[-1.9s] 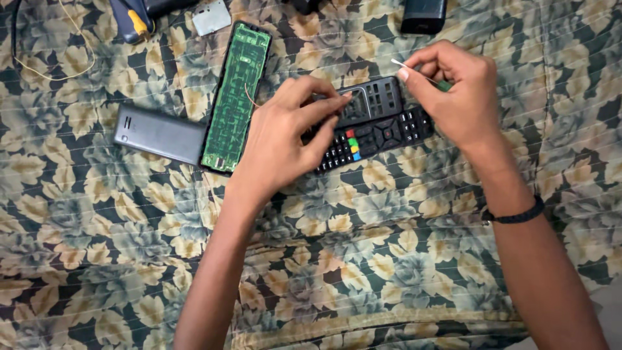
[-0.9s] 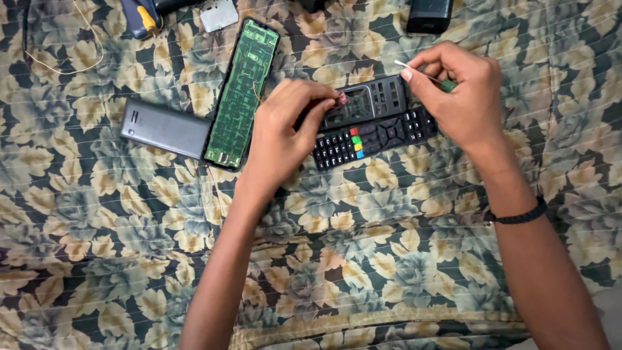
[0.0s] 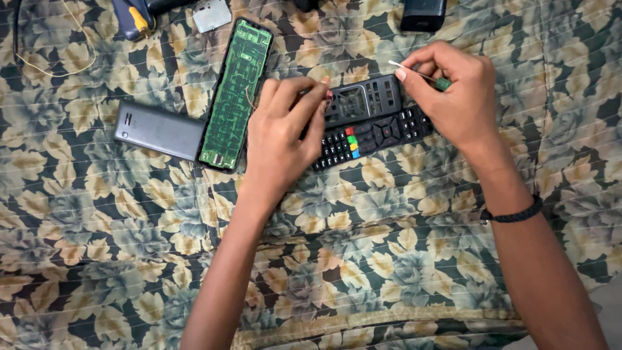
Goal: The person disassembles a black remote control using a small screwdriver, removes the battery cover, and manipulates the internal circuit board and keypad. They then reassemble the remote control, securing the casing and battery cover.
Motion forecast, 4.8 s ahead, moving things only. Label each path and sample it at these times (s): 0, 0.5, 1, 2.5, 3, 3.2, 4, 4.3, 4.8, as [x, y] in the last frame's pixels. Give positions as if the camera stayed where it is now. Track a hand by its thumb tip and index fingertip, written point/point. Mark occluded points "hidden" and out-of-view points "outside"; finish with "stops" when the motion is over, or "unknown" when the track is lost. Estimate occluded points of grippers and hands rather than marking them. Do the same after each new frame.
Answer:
small green-handled screwdriver: [424, 76] [422, 76] [423, 75] [423, 56] [419, 60] [423, 59] [424, 60] [426, 58] [418, 61]
green and brown circuit board: [235, 94] [235, 94] [235, 94] [237, 95] [231, 90] [238, 106] [227, 128] [233, 115] [283, 75]
black remote back casing: [234, 96] [234, 96] [234, 96] [237, 96] [230, 92] [239, 108] [228, 130] [234, 118] [284, 78]
thin wire with small red connector: [328, 95] [339, 103] [338, 102] [233, 95] [292, 92] [271, 111] [176, 53] [129, 24] [129, 24]
left hand: [322, 104]/[324, 85] [346, 126]/[336, 88] [334, 112]/[332, 95] [308, 85]/[303, 56] [289, 97]/[280, 71] [252, 126]/[229, 99] [185, 48]/[164, 23] [264, 138]/[223, 98] [304, 102]/[304, 67]
right hand: [405, 70]/[409, 66] [405, 71]/[410, 69] [405, 70]/[411, 70] [425, 59]/[419, 59] [421, 60]/[413, 52] [424, 59]/[413, 52] [425, 60]/[416, 52] [426, 61]/[417, 53] [425, 63]/[418, 56]

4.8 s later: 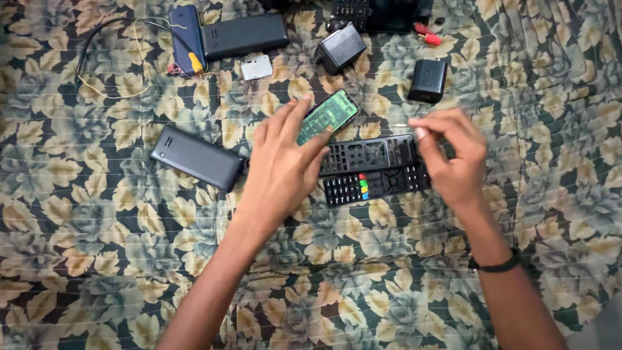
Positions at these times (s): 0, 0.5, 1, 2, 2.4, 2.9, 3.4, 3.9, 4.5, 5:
small green-handled screwdriver: [416, 126] [398, 133] [396, 139] [420, 130] [422, 132] [437, 121] [442, 126] [433, 127] [455, 120] [436, 130]
green and brown circuit board: [309, 128] [349, 122] [351, 125] [356, 130] [362, 138] [362, 140] [359, 138] [301, 88] [285, 87] [345, 120]
black remote back casing: [309, 130] [350, 125] [352, 127] [357, 134] [363, 142] [363, 146] [363, 147] [352, 140] [362, 115] [365, 110]
left hand: [321, 150]/[325, 123] [350, 143]/[341, 105] [348, 147]/[342, 108] [347, 154]/[345, 117] [346, 160]/[347, 123] [347, 162]/[341, 129] [344, 155]/[340, 128] [287, 99]/[296, 89] [287, 106]/[272, 64] [325, 135]/[328, 112]
right hand: [421, 128]/[416, 123] [405, 139]/[400, 128] [398, 145]/[395, 134] [416, 124]/[419, 121] [425, 125]/[425, 128] [448, 114]/[447, 121] [409, 141]/[432, 135] [397, 147]/[431, 134] [417, 124]/[435, 117] [459, 127]/[448, 139]

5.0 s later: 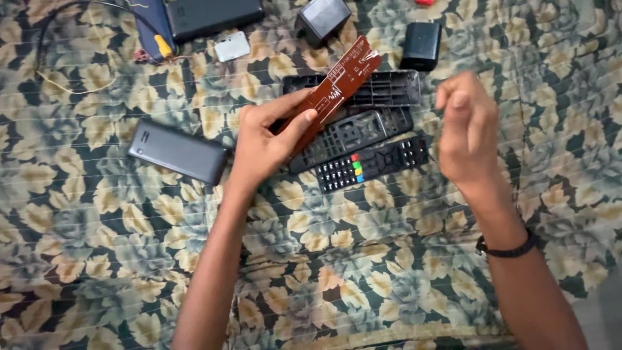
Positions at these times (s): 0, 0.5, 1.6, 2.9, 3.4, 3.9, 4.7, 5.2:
small green-handled screwdriver: [432, 98] [412, 112] [364, 115] [328, 109] [332, 98] [335, 98] [334, 105] [331, 111]
green and brown circuit board: [330, 95] [343, 107] [304, 82] [311, 81] [314, 83] [318, 85] [320, 87] [313, 88]
left hand: [310, 113]/[311, 87] [320, 124]/[323, 99] [299, 100]/[286, 44] [303, 112]/[293, 56] [309, 115]/[300, 65] [314, 119]/[304, 77] [316, 121]/[309, 80] [311, 120]/[302, 84]
right hand: [457, 93]/[446, 106] [405, 108]/[411, 105] [364, 131]/[369, 124] [327, 119]/[332, 109] [334, 113]/[336, 105] [337, 109]/[335, 104] [339, 108]/[337, 102] [334, 120]/[329, 117]

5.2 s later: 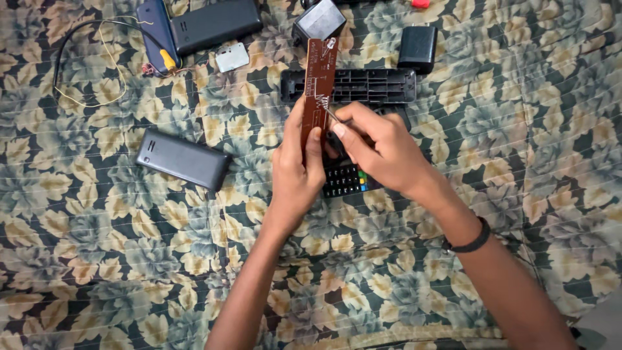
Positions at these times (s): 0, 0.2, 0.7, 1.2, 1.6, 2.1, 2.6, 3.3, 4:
small green-handled screwdriver: [335, 119] [337, 117] [356, 124] [383, 89] [380, 93] [380, 93] [385, 89] [373, 108] [370, 111]
green and brown circuit board: [317, 97] [317, 97] [328, 101] [347, 104] [349, 105] [351, 104] [346, 105] [273, 89] [307, 95]
left hand: [316, 128]/[306, 93] [316, 127]/[306, 93] [322, 132]/[317, 95] [335, 137]/[337, 102] [337, 138]/[341, 102] [335, 141]/[339, 101] [331, 136]/[333, 100] [295, 133]/[258, 74] [325, 144]/[289, 87]
right hand: [339, 128]/[333, 125] [342, 130]/[338, 132] [356, 114]/[348, 119] [388, 88]/[373, 93] [379, 93]/[367, 99] [374, 96]/[365, 103] [383, 88]/[372, 95] [367, 104]/[369, 123] [366, 112]/[361, 118]

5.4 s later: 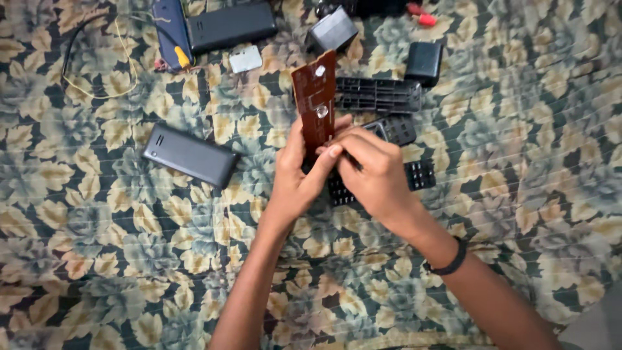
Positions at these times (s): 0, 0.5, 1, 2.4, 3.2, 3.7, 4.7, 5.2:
small green-handled screwdriver: [332, 142] [333, 140] hidden [325, 137] [324, 136] [322, 140] [323, 137] [323, 132]
green and brown circuit board: [317, 107] [315, 103] [307, 103] [302, 93] [300, 91] [307, 94] [308, 92] [302, 90]
left hand: [333, 145]/[325, 109] [330, 136]/[327, 109] [324, 130]/[323, 113] [308, 126]/[319, 98] [324, 129]/[320, 103] stops
right hand: [335, 149]/[332, 144] [330, 151]/[333, 145] [328, 150]/[340, 150] [329, 151]/[336, 145] [328, 155]/[332, 148] [323, 153]/[329, 146] stops

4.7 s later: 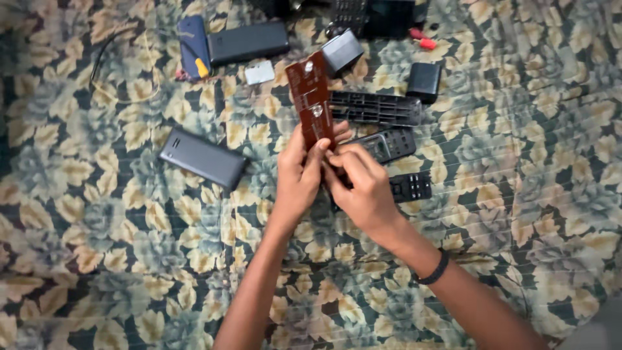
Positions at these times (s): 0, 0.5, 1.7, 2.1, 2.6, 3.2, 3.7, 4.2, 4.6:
small green-handled screwdriver: [326, 148] [326, 143] [322, 146] [321, 146] [320, 145] [319, 146] [319, 145] [330, 151] [340, 146]
green and brown circuit board: [313, 107] [308, 106] [311, 109] [311, 109] [309, 108] [309, 106] [310, 107] [315, 111] [330, 112]
left hand: [324, 139]/[327, 115] [327, 139]/[327, 122] [299, 130]/[328, 114] [298, 129]/[327, 116] [296, 129]/[326, 117] [297, 128]/[327, 118] [299, 129]/[326, 117] [299, 131]/[325, 121] [316, 137]/[328, 127]
right hand: [324, 165]/[333, 159] [325, 163]/[335, 158] [323, 167]/[331, 163] [323, 168]/[331, 162] [322, 167]/[331, 162] [324, 167]/[324, 159] [325, 169]/[327, 164] [332, 174]/[329, 163] [339, 161]/[347, 153]

